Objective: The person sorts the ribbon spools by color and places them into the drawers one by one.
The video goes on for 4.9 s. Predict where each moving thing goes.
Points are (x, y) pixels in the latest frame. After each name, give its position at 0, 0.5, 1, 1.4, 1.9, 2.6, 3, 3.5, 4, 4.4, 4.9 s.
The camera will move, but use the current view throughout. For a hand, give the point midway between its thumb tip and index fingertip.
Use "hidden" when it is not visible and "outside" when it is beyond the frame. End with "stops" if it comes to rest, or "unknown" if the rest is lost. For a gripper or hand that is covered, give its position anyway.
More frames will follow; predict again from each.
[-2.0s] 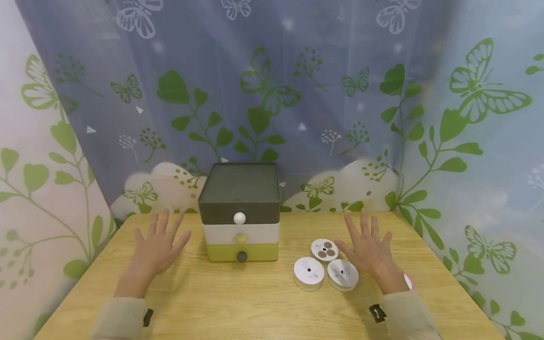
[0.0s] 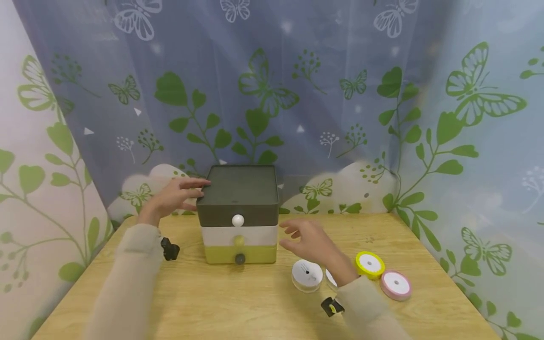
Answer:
right hand: (279, 231) (266, 231) (253, 224) (246, 221) (239, 220) (238, 218) (238, 219) (238, 223) stops

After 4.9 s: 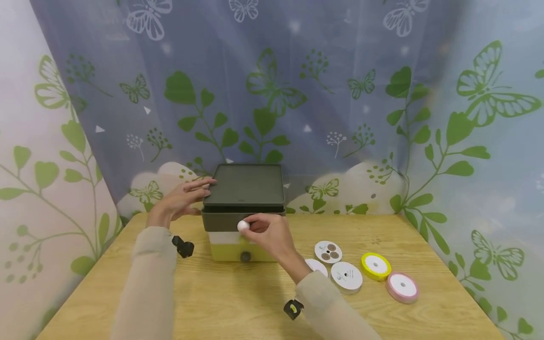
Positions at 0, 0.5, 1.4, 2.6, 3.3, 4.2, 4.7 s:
dark green drawer with white knob: (243, 220) (243, 222) (242, 226) (240, 232) (240, 238) (238, 242) (239, 242)
right hand: (244, 224) (243, 228) (243, 234) (241, 247) (241, 259) (237, 269) (239, 271)

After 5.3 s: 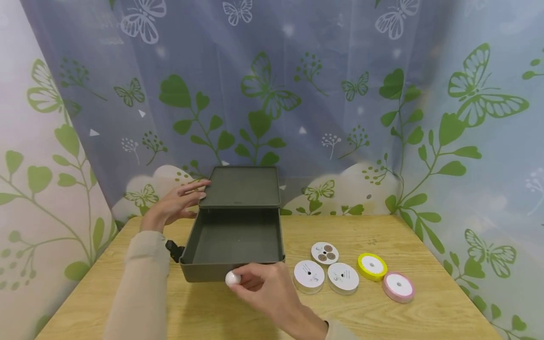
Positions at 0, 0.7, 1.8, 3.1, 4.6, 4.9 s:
right hand: (233, 276) (233, 275) (294, 236) (302, 268) stops

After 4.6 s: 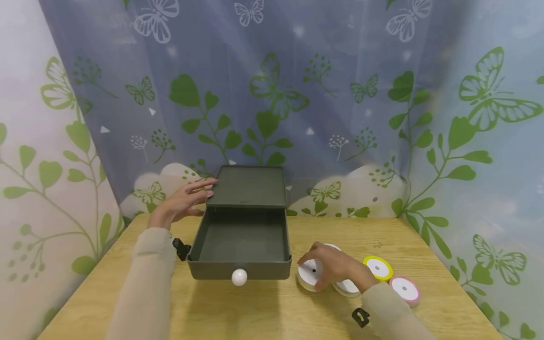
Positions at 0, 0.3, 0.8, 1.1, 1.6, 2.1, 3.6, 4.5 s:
white spool of olive-gray ribbon: (312, 274) (312, 271) (315, 261) (314, 255) (317, 245) (318, 236) (289, 218) (255, 220)
right hand: (306, 271) (307, 268) (309, 260) (308, 255) (310, 245) (311, 238) (285, 220) (250, 223)

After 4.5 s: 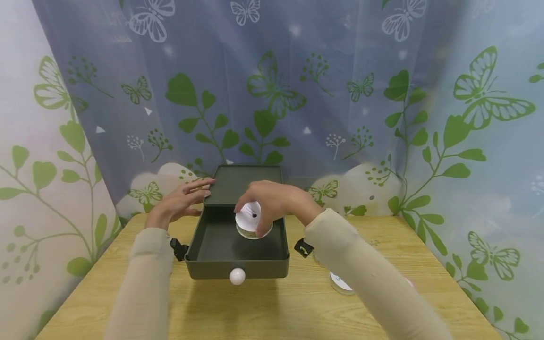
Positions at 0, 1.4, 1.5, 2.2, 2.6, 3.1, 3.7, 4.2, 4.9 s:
white spool of olive-gray ribbon: (252, 219) (224, 231) (224, 232) (219, 237) stops
right hand: (248, 222) (221, 233) (220, 233) (216, 237) (214, 238) (218, 233) (235, 224) (280, 218) (316, 243)

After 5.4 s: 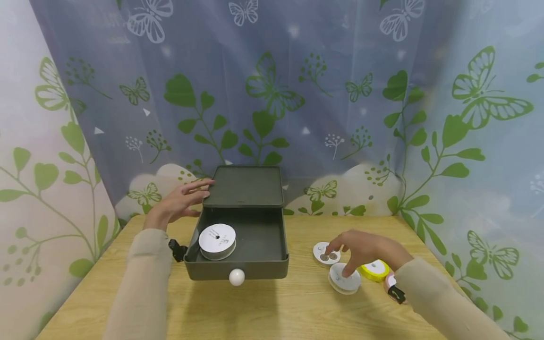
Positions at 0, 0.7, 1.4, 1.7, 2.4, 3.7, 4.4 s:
white spool of cream ribbon: (344, 278) (344, 278) (343, 279) (342, 279) (333, 266) (311, 221) (277, 214)
right hand: (330, 263) (339, 271) (336, 278) (336, 276) (327, 263) (307, 221) (276, 214)

